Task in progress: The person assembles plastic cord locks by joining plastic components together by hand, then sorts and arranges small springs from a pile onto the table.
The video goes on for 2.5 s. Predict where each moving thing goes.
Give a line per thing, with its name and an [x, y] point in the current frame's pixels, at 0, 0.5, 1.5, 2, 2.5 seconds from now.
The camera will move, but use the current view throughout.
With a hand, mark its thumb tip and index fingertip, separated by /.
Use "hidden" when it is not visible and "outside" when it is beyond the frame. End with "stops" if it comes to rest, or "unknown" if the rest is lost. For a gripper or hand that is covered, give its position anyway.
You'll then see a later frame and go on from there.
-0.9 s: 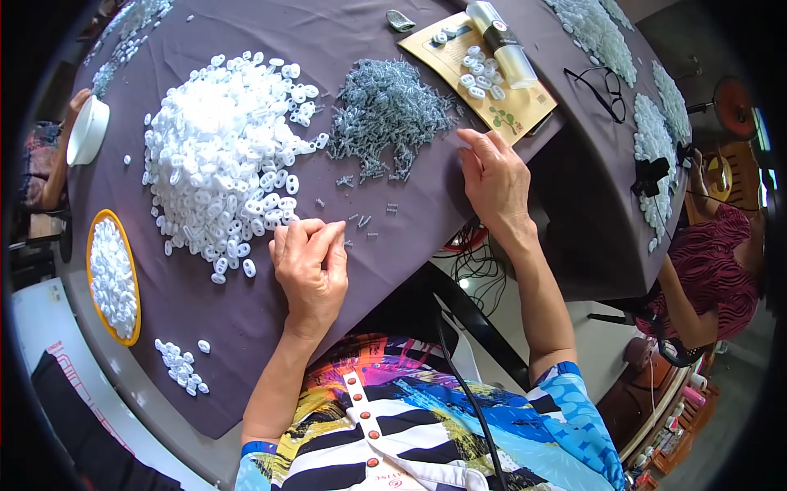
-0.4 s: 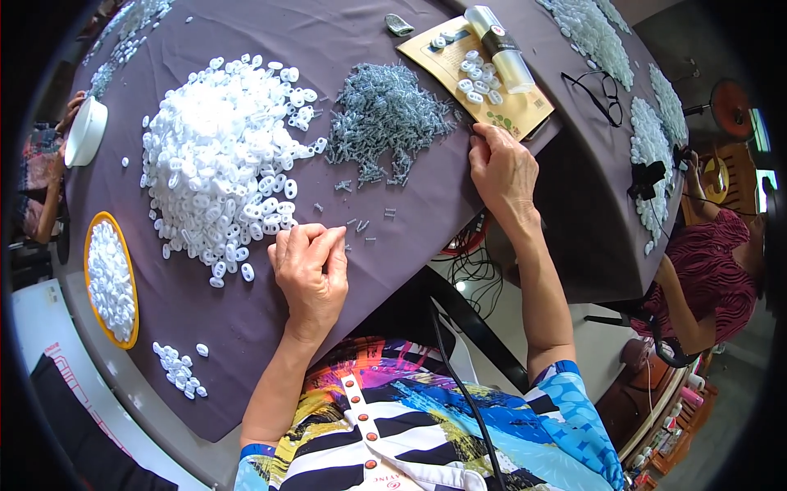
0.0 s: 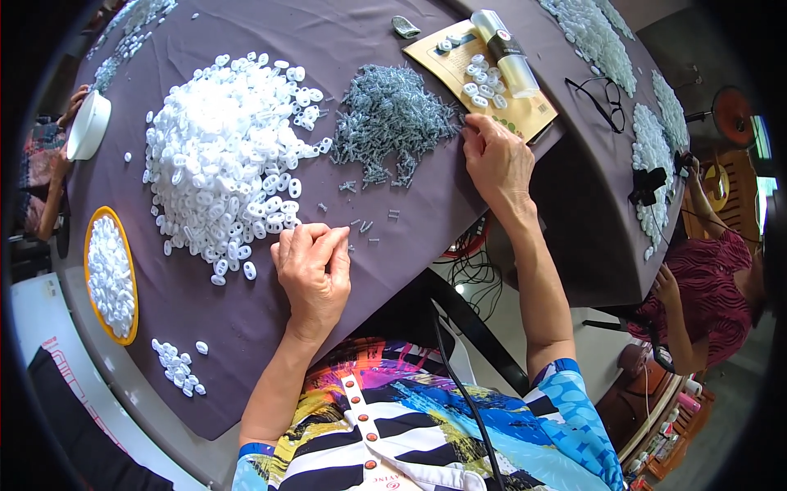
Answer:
small grey spring: [464, 118] [461, 144] [448, 172] [397, 204] [395, 208]
right hand: [468, 132]/[469, 122] [471, 155]/[467, 142] [458, 172]/[459, 167] [409, 200]/[407, 196] [407, 203]/[406, 199]

